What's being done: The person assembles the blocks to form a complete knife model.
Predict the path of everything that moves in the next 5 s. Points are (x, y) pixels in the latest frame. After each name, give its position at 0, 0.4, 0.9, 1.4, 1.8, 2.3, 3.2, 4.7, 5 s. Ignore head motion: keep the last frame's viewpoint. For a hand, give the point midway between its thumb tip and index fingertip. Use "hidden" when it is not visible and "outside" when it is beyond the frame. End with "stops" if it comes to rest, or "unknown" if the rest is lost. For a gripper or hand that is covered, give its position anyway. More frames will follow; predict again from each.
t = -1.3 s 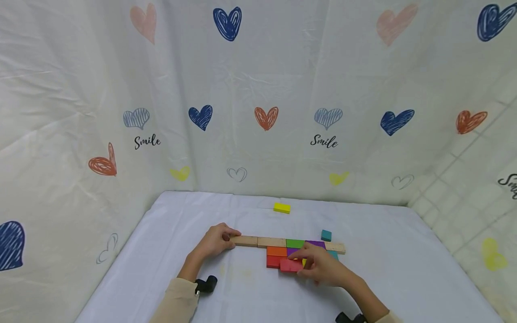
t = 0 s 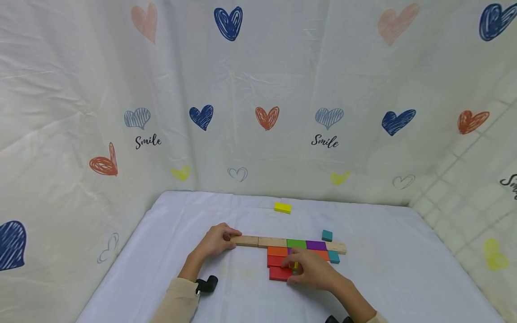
yellow rectangular block: (283, 208) (283, 208) (283, 208) (283, 208) (283, 208) (283, 208) (283, 207) (304, 228) (312, 239)
right hand: (289, 277) (290, 278) (290, 278) (288, 276) (293, 235) (296, 211) (292, 209) (313, 230) (319, 241)

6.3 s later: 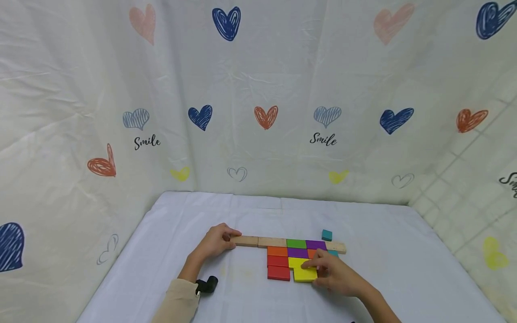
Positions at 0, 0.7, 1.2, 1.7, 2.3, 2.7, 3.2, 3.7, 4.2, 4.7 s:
small teal square block: (327, 235) (327, 235) (327, 235) (327, 235) (327, 235) (327, 235) (327, 231) (329, 229) (331, 233) (330, 253)
right hand: (313, 277) (315, 278) (313, 278) (313, 277) (338, 239) (337, 234) (336, 232) (335, 230) (337, 235) (333, 255)

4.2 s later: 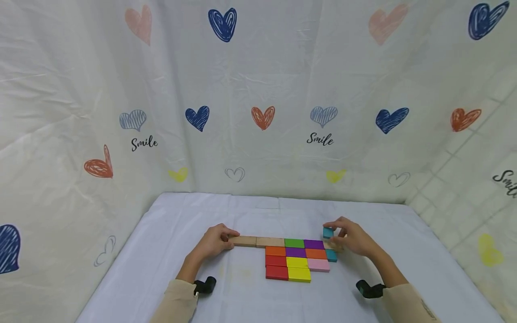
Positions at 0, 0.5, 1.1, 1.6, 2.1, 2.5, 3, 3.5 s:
small teal square block: (329, 232) (328, 252) (321, 272) (319, 277) stops
right hand: (334, 234) (331, 254) (324, 274) (323, 279) stops

